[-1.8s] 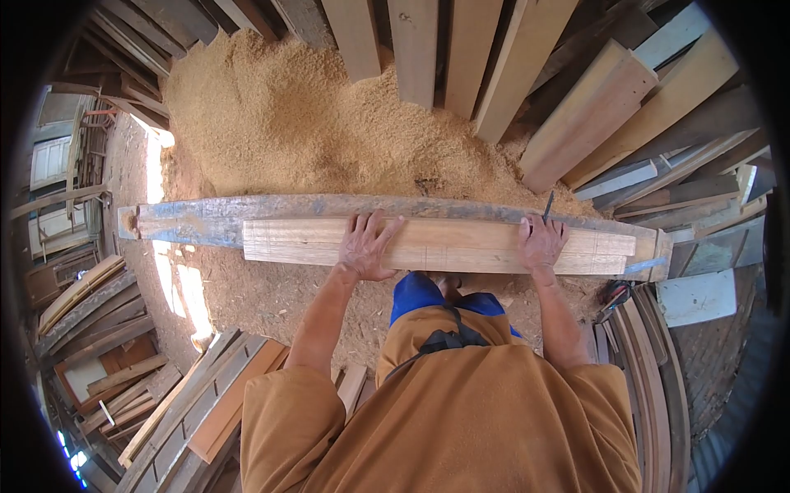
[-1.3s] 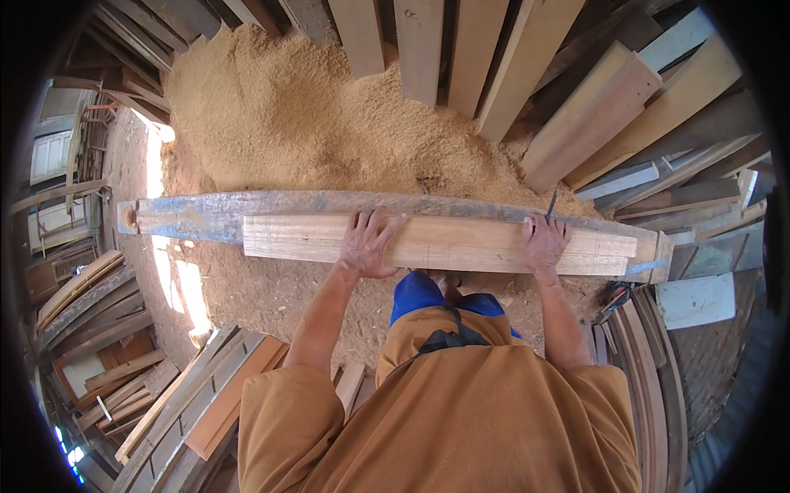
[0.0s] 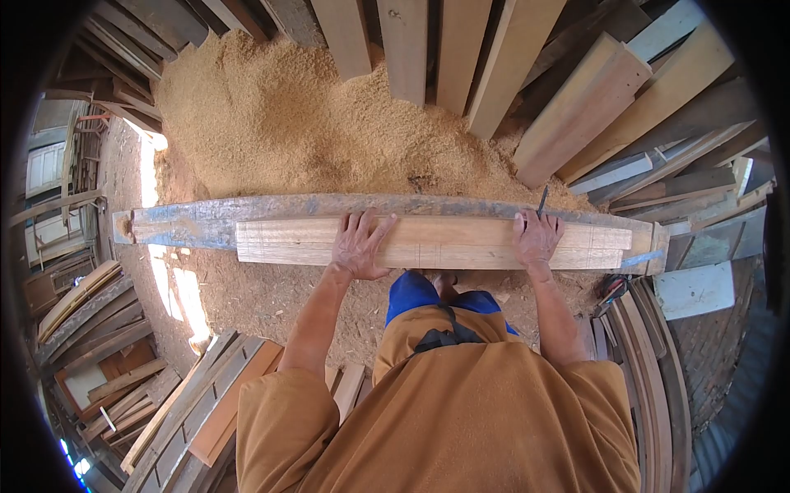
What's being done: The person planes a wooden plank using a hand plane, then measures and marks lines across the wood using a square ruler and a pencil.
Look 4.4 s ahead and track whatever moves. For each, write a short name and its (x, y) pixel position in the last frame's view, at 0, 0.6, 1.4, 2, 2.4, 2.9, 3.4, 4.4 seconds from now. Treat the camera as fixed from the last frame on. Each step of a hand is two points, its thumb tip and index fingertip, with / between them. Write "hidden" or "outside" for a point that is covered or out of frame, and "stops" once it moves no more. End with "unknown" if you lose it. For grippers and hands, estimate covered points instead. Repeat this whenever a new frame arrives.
dark pencil: (543, 203) (542, 203) (545, 203) (536, 220) (532, 220) (527, 220) hidden hidden
left hand: (386, 269)/(394, 215) (386, 269)/(394, 215) (387, 271)/(402, 229) (384, 271)/(402, 232) (386, 270)/(404, 230) (442, 266)/(474, 244) (505, 271)/(535, 246) (499, 272)/(536, 247)
right hand: (518, 215)/(525, 214) (518, 216)/(524, 213) (523, 216)/(533, 204) (508, 220)/(531, 213) (502, 220)/(523, 212) (497, 221)/(522, 213) (624, 270)/(616, 265) (641, 260)/(636, 264)

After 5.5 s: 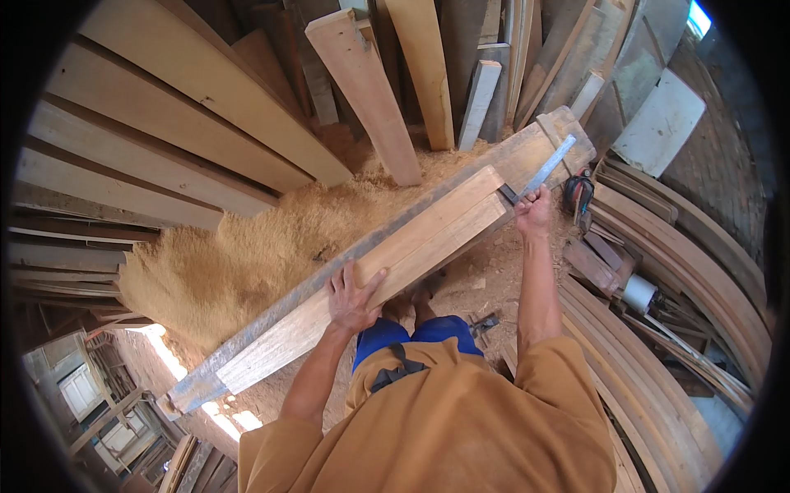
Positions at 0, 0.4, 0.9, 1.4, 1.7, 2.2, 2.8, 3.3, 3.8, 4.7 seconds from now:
metal try square with dark handle: (547, 169) (551, 170) (558, 211) (523, 303) (445, 307) (373, 324) (312, 314) (301, 300) stops
left hand: (378, 308)/(385, 272) (379, 308)/(385, 271) (379, 306)/(384, 270) (374, 302)/(364, 263) (306, 325)/(295, 291) (301, 359)/(291, 334) (307, 359)/(290, 327) (317, 358)/(315, 333) stops
right hand: (541, 182)/(537, 192) (526, 187)/(529, 202) (534, 218)/(531, 219) (488, 303)/(490, 304) (418, 345)/(421, 339) (354, 355)/(361, 351) (332, 353)/(332, 352) (324, 342)/(326, 340) (328, 340)/(331, 337) (329, 339)/(332, 338)

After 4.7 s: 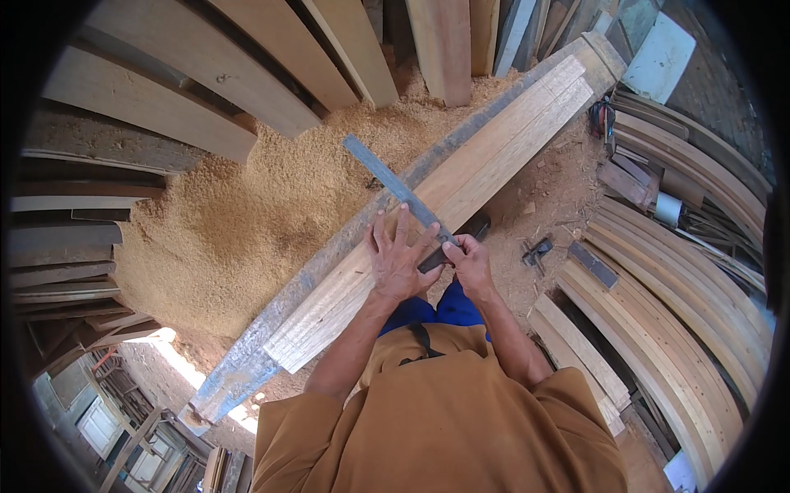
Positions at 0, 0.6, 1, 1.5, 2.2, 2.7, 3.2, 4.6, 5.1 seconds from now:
dark pencil: hidden (505, 236) (477, 212) (440, 211) (451, 212) (472, 225) (454, 241) stops
right hand: (443, 244)/(444, 244) (475, 239)/(482, 223) (469, 213)/(471, 193) (435, 213)/(429, 201) (442, 212)/(438, 204) (458, 218)/(458, 217) (443, 245)/(443, 251) (447, 240)/(449, 245) (448, 239)/(450, 245)

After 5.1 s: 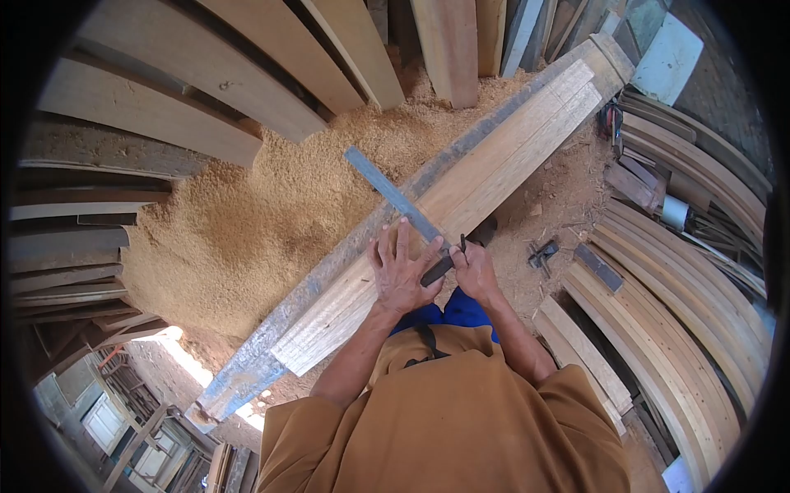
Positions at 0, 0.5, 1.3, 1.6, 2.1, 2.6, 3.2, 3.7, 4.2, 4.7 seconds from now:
metal try square with dark handle: (402, 203) (402, 203) (401, 202) (401, 202) (402, 202) (404, 204) (389, 218) (390, 216) (390, 217) (382, 222)
dark pencil: (463, 245) (463, 245) (440, 223) (457, 237) (460, 234) (486, 230) (450, 255) (450, 254) (450, 253) (441, 261)
left hand: (437, 280)/(441, 239) (437, 280)/(441, 240) (438, 281)/(437, 246) (438, 280)/(441, 242) (439, 280)/(441, 243) (439, 281)/(441, 242) (423, 290)/(426, 254) (425, 291)/(427, 252) (425, 290)/(427, 253) (418, 296)/(418, 258)
right hand: (453, 248)/(455, 253) (452, 249)/(455, 252) (432, 224)/(428, 211) (446, 234)/(441, 226) (448, 234)/(444, 227) (469, 230)/(472, 227) (441, 261)/(442, 272) (441, 260)/(442, 270) (441, 260)/(442, 270) (433, 269)/(435, 273)

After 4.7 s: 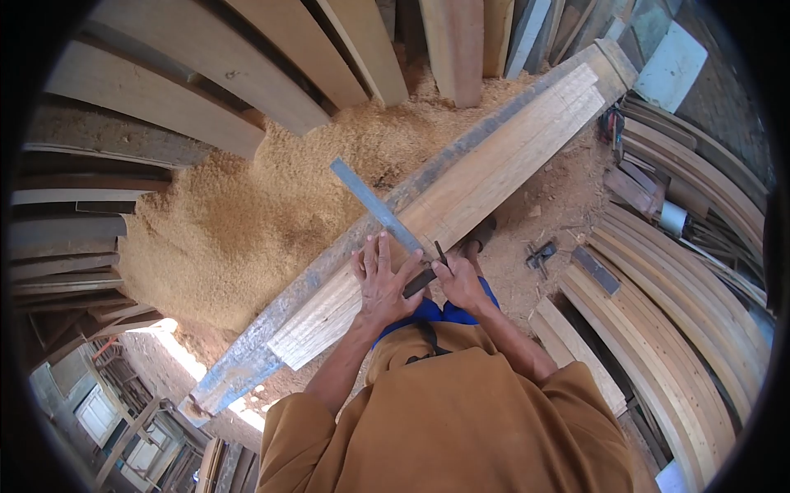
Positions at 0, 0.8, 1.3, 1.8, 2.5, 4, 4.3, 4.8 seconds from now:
dark pencil: (442, 256) (449, 253) (451, 251) (452, 250) (452, 250) (429, 229) (441, 246) (438, 239)
right hand: (434, 264)/(436, 269) (435, 264)/(437, 270) (437, 263)/(438, 269) (440, 259)/(440, 266) (439, 259)/(439, 265) (421, 232)/(417, 213) (431, 246)/(426, 234) (426, 238)/(421, 226)

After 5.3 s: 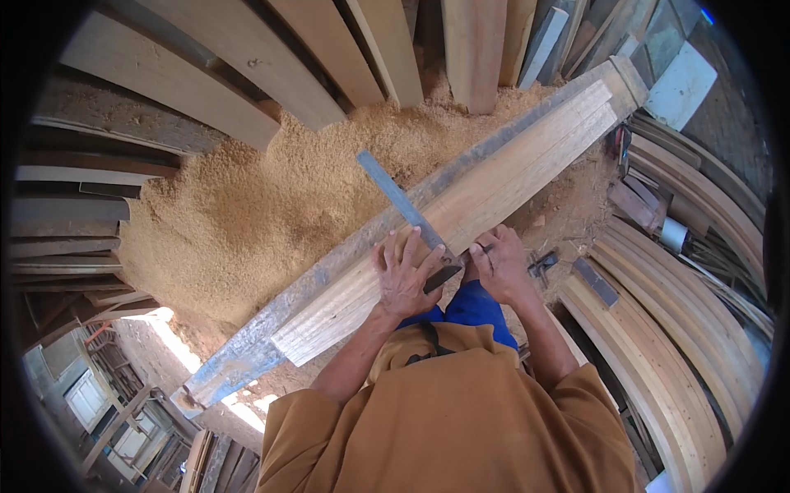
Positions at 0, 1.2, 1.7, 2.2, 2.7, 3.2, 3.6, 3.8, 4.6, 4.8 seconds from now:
dark pencil: (485, 250) (462, 261) (462, 260) (462, 260) (454, 239) (443, 236) (455, 241) (446, 236) (472, 264) (479, 269)
right hand: (474, 248)/(474, 244) (451, 263)/(450, 266) (451, 263)/(450, 265) (451, 263)/(451, 266) (448, 243)/(447, 225) (434, 239)/(430, 224) (443, 242)/(438, 233) (435, 237)/(431, 226) (466, 265)/(458, 257) (469, 270)/(462, 261)

